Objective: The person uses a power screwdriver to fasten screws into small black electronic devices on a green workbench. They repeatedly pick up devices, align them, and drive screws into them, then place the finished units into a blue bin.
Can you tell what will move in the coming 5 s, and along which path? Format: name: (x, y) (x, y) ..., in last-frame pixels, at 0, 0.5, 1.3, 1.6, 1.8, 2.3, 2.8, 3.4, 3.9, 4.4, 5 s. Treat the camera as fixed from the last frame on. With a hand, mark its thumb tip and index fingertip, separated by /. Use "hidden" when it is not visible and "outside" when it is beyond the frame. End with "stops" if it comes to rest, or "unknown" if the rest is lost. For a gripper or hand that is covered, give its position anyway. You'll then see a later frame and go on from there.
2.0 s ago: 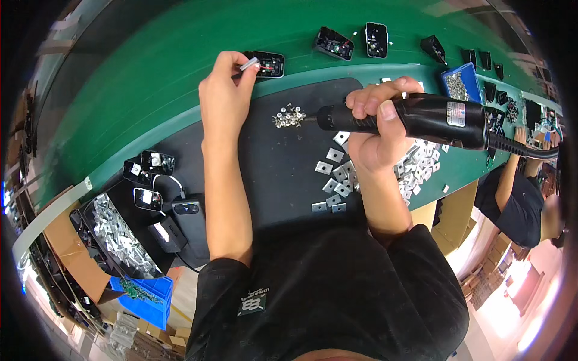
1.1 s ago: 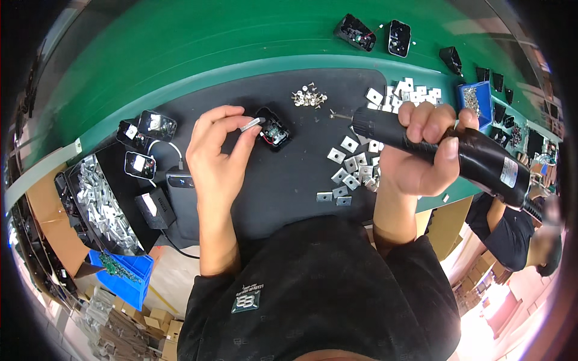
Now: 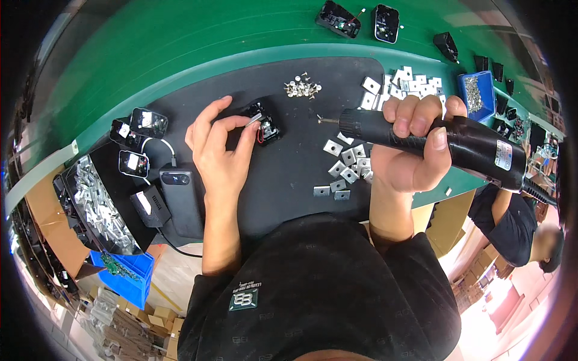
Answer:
black power screwdriver: (438, 138) (436, 133) (430, 134) (431, 132) (431, 138) (435, 169) (419, 207) (410, 231) (406, 229) (398, 225) (375, 173)
small silver screw: (320, 119) (320, 115) (308, 126) (308, 127) (309, 134) (294, 168) (288, 202) (278, 220) (272, 211) (278, 202) (246, 142)
left hand: (251, 125)/(242, 121) (255, 122)/(247, 103) (300, 137)/(301, 121) (310, 143)/(305, 119) (311, 144)/(308, 126) (306, 171)/(305, 152) (307, 201)/(308, 180) (298, 216)/(300, 196) (293, 214)/(299, 194) (300, 202)/(300, 184) (279, 150)/(245, 94)
right hand: (440, 139)/(455, 99) (439, 130)/(455, 92) (460, 142)/(460, 95) (465, 143)/(464, 93) (467, 150)/(466, 99) (498, 196)/(502, 136) (480, 255)/(496, 189) (463, 286)/(490, 226) (460, 287)/(488, 224) (438, 284)/(473, 226) (391, 209)/(434, 120)

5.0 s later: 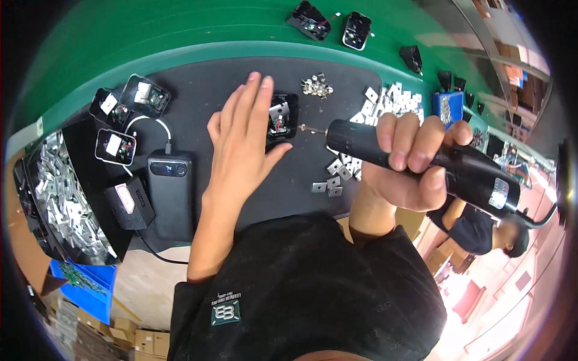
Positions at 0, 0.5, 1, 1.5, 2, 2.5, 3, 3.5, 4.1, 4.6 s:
black power screwdriver: (429, 162) (397, 126) (383, 135) (449, 152) (446, 152) (419, 140) (412, 153) (410, 151) (414, 151) (432, 150)
black plastic device housing: (281, 117) (285, 126) (284, 128) (256, 146) (110, 153) stops
black plastic device housing: (309, 21) (309, 21) (309, 21) (309, 21) (309, 21) (309, 21) (309, 21) (236, 34) (229, 32) (278, 135)
small metal bracket: (279, 110) (286, 117) (287, 117) (197, 128) (108, 151) stops
small metal bracket: (319, 187) (319, 187) (319, 187) (319, 187) (319, 187) (297, 111) (264, 18) (262, 15) (249, 18) (287, 126)
small silver screw: (303, 127) (282, 111) hidden hidden hidden hidden hidden hidden hidden hidden
left hand: (283, 146)/(267, 82) (289, 149)/(283, 98) (289, 151)/(286, 101) (257, 164)/(240, 110) (278, 175)/(275, 159) (303, 190)/(301, 178) (268, 20)/(246, 19) (266, 17)/(250, 15) (249, 15)/(235, 7) (291, 134)/(286, 103)
right hand: (439, 187)/(470, 133) (407, 153)/(427, 100) (370, 158)/(396, 127) (494, 186)/(507, 151) (465, 163)/(473, 134) (406, 142)/(419, 108) (399, 168)/(406, 136) (401, 168)/(402, 136) (411, 166)/(407, 135) (458, 169)/(463, 132)

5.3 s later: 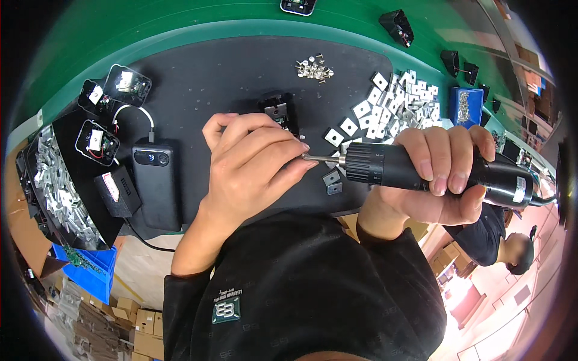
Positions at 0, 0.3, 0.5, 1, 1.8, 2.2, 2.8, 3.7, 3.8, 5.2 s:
black power screwdriver: (438, 171) (438, 168) (435, 164) (416, 139) (378, 169) (454, 174) (456, 162) (445, 120) (445, 118) (453, 159)
black plastic device housing: (279, 115) (279, 115) (279, 115) (283, 124) (284, 116) (280, 118) (77, 150) (153, 57) (153, 57) hidden
black plastic device housing: (298, 5) (298, 5) (298, 5) (298, 5) (298, 5) (298, 5) (298, 5) (298, 5) (298, 5) (255, 66)
small metal bracket: (276, 111) (276, 111) (276, 111) (278, 111) (284, 106) (206, 111) (73, 148) (152, 54) (152, 54) hidden
small silver screw: (305, 156) (301, 154) (300, 154) (285, 109) hidden hidden hidden hidden hidden hidden
left hand: (304, 164)/(295, 150) (303, 164)/(289, 153) (302, 169)/(292, 145) (290, 142)/(276, 83) (290, 138)/(279, 81) (289, 139)/(273, 89) (90, 148)/(48, 138) (322, 147)/(328, 133) (321, 148)/(326, 135) (241, 58)/(238, 35)
right hand: (481, 207)/(491, 156) (482, 203)/(494, 146) (479, 202)/(489, 149) (429, 169)/(453, 106) (331, 173)/(381, 147) (494, 221)/(517, 176) (474, 190)/(490, 148) (435, 109)/(458, 91) (434, 106)/(456, 89) (468, 184)/(480, 147)

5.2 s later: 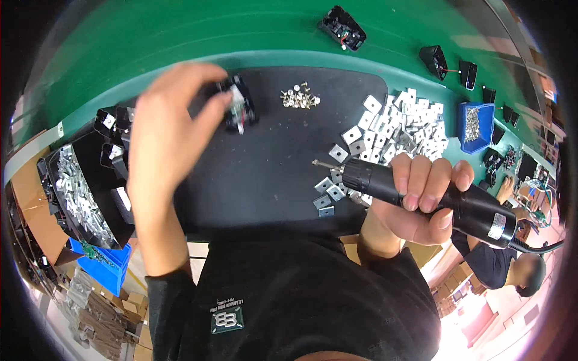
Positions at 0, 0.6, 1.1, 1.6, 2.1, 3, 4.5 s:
black power screwdriver: (432, 197) (413, 220) (397, 217) (384, 195) (358, 178) (331, 183) (452, 205)
black plastic device housing: (235, 104) (248, 142) (248, 142) (259, 152) (263, 153) (276, 152) hidden
small metal bracket: (235, 97) (253, 141) (253, 141) (259, 143) (263, 143) hidden hidden
small silver screw: (315, 162) (278, 187) (263, 191) (259, 166) (241, 150) hidden hidden
left hand: (221, 98)/(217, 75) (281, 192)/(276, 175) (264, 189)/(267, 168) (254, 149)/(253, 122) (263, 176)/(258, 123) (281, 174)/(270, 123) (274, 205)/(267, 190)
right hand: (447, 226)/(467, 183) (449, 266)/(475, 213) (432, 271)/(460, 214) (422, 245)/(447, 181) (377, 219)/(416, 132) (327, 198)/(367, 165) (462, 215)/(480, 187)

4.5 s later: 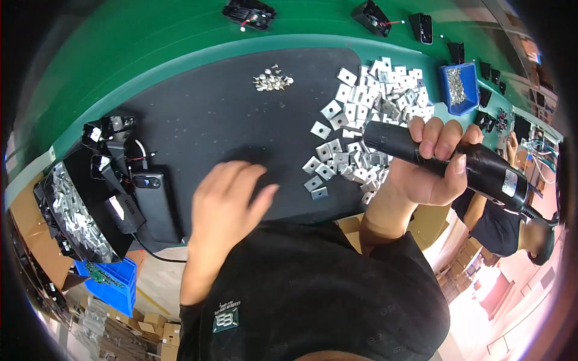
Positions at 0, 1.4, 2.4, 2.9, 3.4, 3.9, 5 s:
black power screwdriver: (447, 158) (429, 132) (434, 128) (426, 161) (411, 180) (392, 174) (335, 130)
black plastic device housing: (249, 13) (249, 13) (246, 121) (244, 114) (244, 114) (244, 114) (255, 121)
small metal bracket: hidden (220, 16) (243, 116) (244, 116) (245, 116) (245, 116) (251, 111)
small silver screw: hidden (306, 93) (303, 101) (280, 133) (250, 152) (242, 154) (214, 114)
left hand: (264, 190)/(255, 175) (217, 22)/(202, 21) (243, 120)/(240, 98) (282, 146)/(277, 128) (265, 155)/(266, 137) (260, 157)/(261, 142) (264, 143)/(244, 92)
right hand: (460, 167)/(473, 135) (427, 155)/(440, 104) (462, 161)/(470, 106) (462, 205)/(478, 138) (457, 234)/(481, 165) (444, 232)/(472, 154) (342, 165)/(368, 83)

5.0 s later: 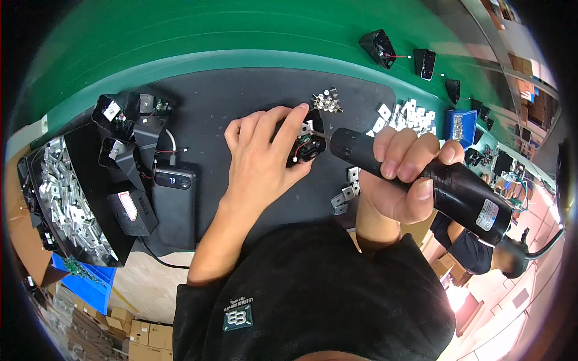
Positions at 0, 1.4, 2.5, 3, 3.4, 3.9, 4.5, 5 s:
black power screwdriver: (424, 176) (404, 152) (467, 203) (467, 190) (467, 183) (479, 189) (481, 191) (482, 203)
black plastic device housing: (306, 137) (50, 243) hidden hidden hidden hidden hidden hidden
black plastic device housing: (378, 48) (378, 48) (378, 48) (378, 48) (314, 37) (318, 84) (311, 180) (320, 189)
small metal bracket: (306, 127) (49, 239) hidden hidden hidden hidden hidden hidden
small metal bracket: hidden hidden (356, 158) (355, 39) (340, 36) (334, 90) (321, 176) hidden
left hand: (303, 158)/(303, 107) (63, 238)/(35, 239) (345, 164)/(355, 151) (354, 44)/(344, 35) (338, 36)/(322, 28) (326, 72)/(336, 51) (314, 178)/(326, 147) (316, 175)/(324, 166)
right hand: (426, 199)/(452, 152) (392, 148)/(414, 93) (479, 221)/(491, 185) (473, 208)/(480, 169) (469, 202)/(473, 163) (469, 194)/(474, 159) (470, 194)/(478, 149) (469, 213)/(478, 158)

